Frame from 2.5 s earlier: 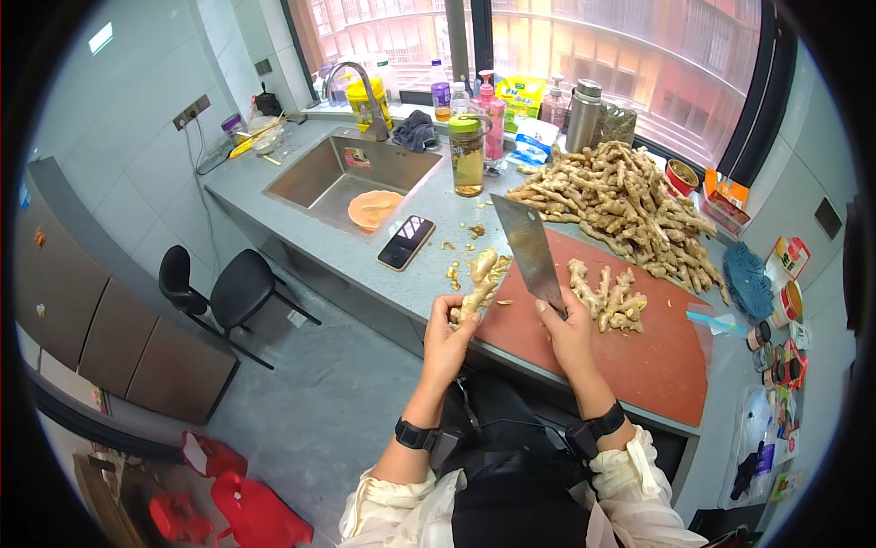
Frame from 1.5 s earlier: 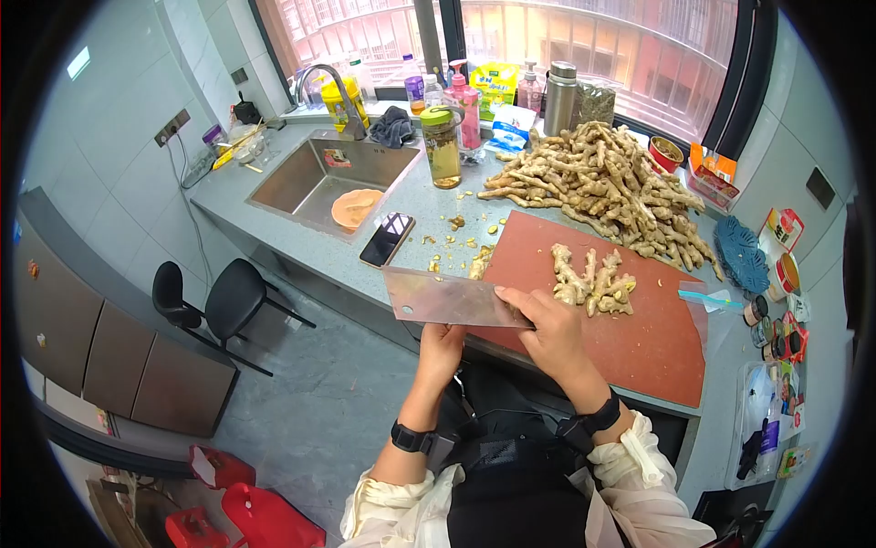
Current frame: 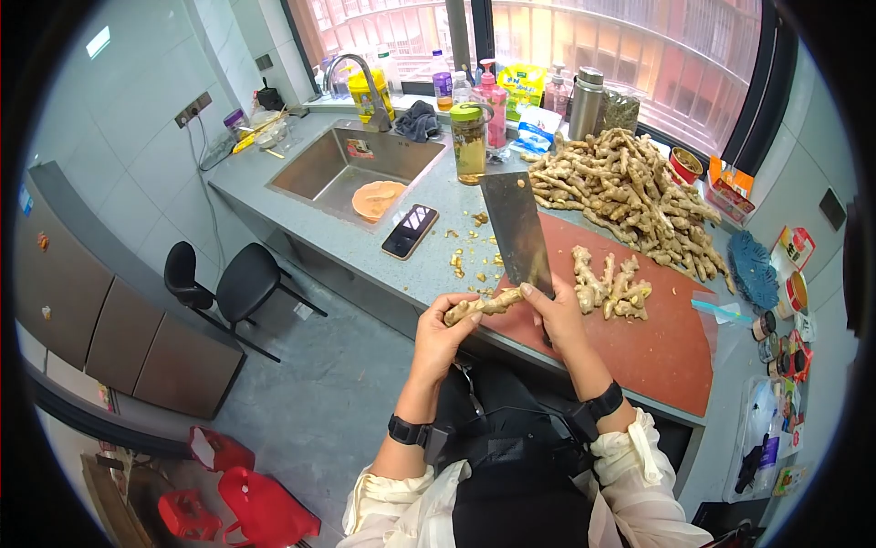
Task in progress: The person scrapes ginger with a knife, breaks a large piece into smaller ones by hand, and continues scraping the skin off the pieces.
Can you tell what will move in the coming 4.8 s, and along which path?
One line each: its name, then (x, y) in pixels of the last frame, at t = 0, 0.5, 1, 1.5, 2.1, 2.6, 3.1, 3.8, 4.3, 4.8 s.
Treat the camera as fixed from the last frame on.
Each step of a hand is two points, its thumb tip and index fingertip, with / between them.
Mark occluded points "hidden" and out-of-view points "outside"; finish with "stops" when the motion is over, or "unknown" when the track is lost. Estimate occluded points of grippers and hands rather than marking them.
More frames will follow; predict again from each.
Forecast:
steel cleaver with black handle: (520, 238) (477, 285) (458, 303) (476, 273) (462, 300) (489, 277) (475, 301) (533, 267) (676, 282) (698, 322)
pale knobby ginger piece: (485, 306) (486, 320) (495, 334) (460, 311) (470, 336) (451, 319) (465, 340) (459, 321) (506, 305) (550, 295)
left hand: (480, 318)/(476, 300) (462, 293)/(474, 286) (453, 298)/(462, 288) (447, 293)/(462, 290) (462, 308)/(468, 299) (444, 303)/(462, 302) (464, 313)/(471, 308) (451, 304)/(470, 301) (508, 313)/(510, 285) (557, 303)/(549, 268)
right hand: (525, 286)/(520, 277) (526, 311)/(516, 282) (519, 317)/(505, 292) (527, 307)/(514, 281) (530, 313)/(510, 290) (546, 311)/(530, 284) (536, 322)/(521, 297) (554, 308)/(554, 292) (660, 322)/(660, 322) (687, 349)/(685, 346)

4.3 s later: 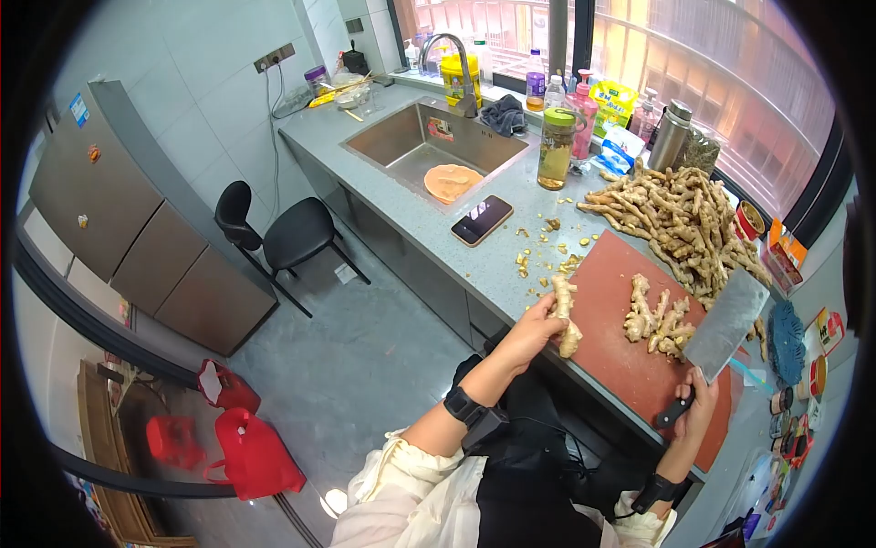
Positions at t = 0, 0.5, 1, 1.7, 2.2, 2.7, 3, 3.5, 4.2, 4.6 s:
steel cleaver with black handle: (721, 333) (729, 378) (726, 377) (725, 376) (724, 375) (722, 375) (719, 374) (710, 376) stops
pale knobby ginger piece: (564, 315) (604, 316) (637, 307) (649, 313) (659, 329) stops
left hand: (567, 323)/(574, 296) (611, 324)/(611, 289) (646, 321)/(652, 291) (654, 337)/(657, 303) (666, 336)/(669, 310) (671, 309)/(672, 288) (648, 316)/(649, 296) (620, 335)/(624, 314) (615, 345)/(624, 323) (615, 346)/(623, 322)
right hand: (698, 368)/(698, 367) (713, 401)/(712, 398) (710, 400)/(709, 400) (707, 401)/(707, 396) (706, 403)/(707, 398) (703, 400)/(707, 391) (708, 395)/(716, 382) (733, 387)/(733, 384) (762, 271)/(763, 268) (775, 273)/(774, 269)

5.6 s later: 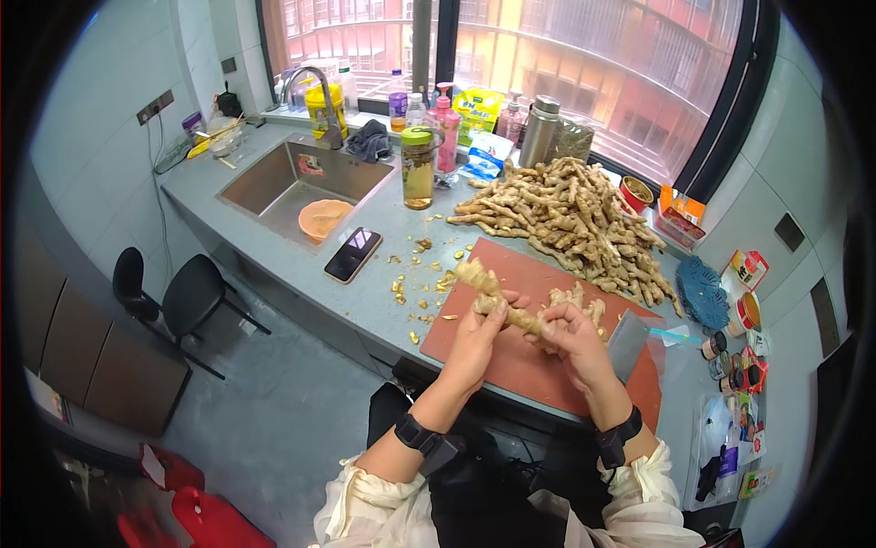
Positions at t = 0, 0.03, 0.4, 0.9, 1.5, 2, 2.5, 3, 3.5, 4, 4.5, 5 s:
steel cleaver with black handle: (626, 349) (626, 349) (626, 349) (626, 349) (626, 349) (626, 349) (626, 349) (633, 344) (594, 264) (411, 318) (410, 317) (416, 313)
long branched ginger root: (504, 304) (498, 302) (505, 329) (497, 337) (465, 341) (472, 337) (440, 324) (424, 324) (426, 317) (419, 323) (412, 329) (407, 334)
left hand: (502, 303)/(513, 293) (501, 305)/(511, 295) (511, 338)/(512, 328) (508, 345)/(511, 339) (465, 323)/(479, 325) (474, 338)/(477, 326) (440, 321)/(444, 312) (426, 323)/(432, 317) (429, 319)/(434, 312) (414, 321)/(422, 324) (414, 322)/(420, 324) (404, 320)/(410, 326)
right hand: (545, 327)/(542, 314) (541, 330)/(539, 315) (528, 337)/(531, 279) (518, 333)/(516, 315) (525, 308)/(526, 290) (536, 326)/(537, 307) (606, 400)/(635, 375) (630, 393)/(651, 364) (582, 328)/(589, 305) (477, 349)/(461, 316) (469, 339)/(461, 312) (473, 339)/(461, 314)

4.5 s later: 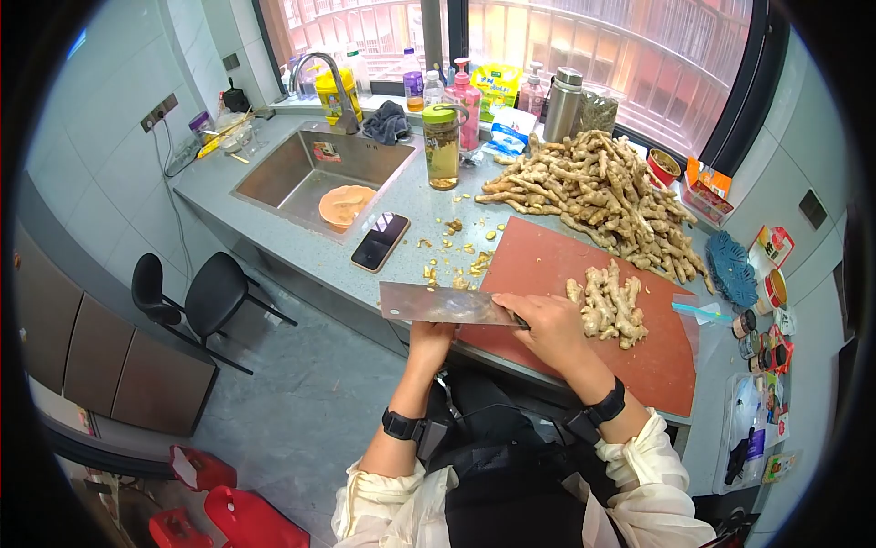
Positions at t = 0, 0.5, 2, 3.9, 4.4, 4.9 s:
steel cleaver with black handle: (448, 306) (453, 301) (469, 319) hidden hidden hidden
right hand: (511, 326)/(503, 299) (514, 325)/(501, 300) (533, 324)/(525, 303) unknown

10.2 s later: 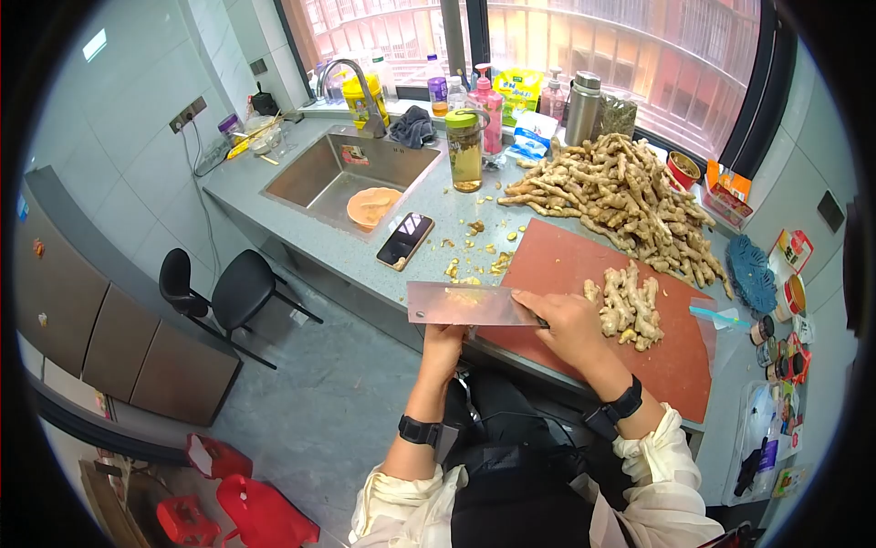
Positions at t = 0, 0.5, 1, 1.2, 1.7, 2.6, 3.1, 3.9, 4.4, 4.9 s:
steel cleaver with black handle: (472, 306) (478, 305) (471, 306) (470, 309) (489, 275) (468, 324) (495, 273) (472, 307) (450, 357) (451, 355)
long branched ginger root: (454, 325) (458, 334) (461, 342) (464, 345) (460, 317) (469, 290) (462, 323) (464, 340) (462, 310) (461, 309)
left hand: (464, 312)/(467, 306) (465, 308)/(469, 309) (451, 309)/(462, 314) (454, 312)/(462, 318) (455, 310)/(467, 296) (445, 316)/(464, 309) (452, 311)/(469, 302) (450, 313)/(466, 314) (454, 307)/(465, 287) (462, 318)/(462, 297)
right hand: (536, 325)/(522, 295) (539, 319)/(529, 294) (533, 330)/(522, 298) (532, 327)/(520, 299) (541, 315)/(533, 284) (532, 333)/(519, 307) (548, 310)/(541, 280) (535, 329)/(523, 299) (515, 362)/(503, 337) (515, 355)/(501, 331)

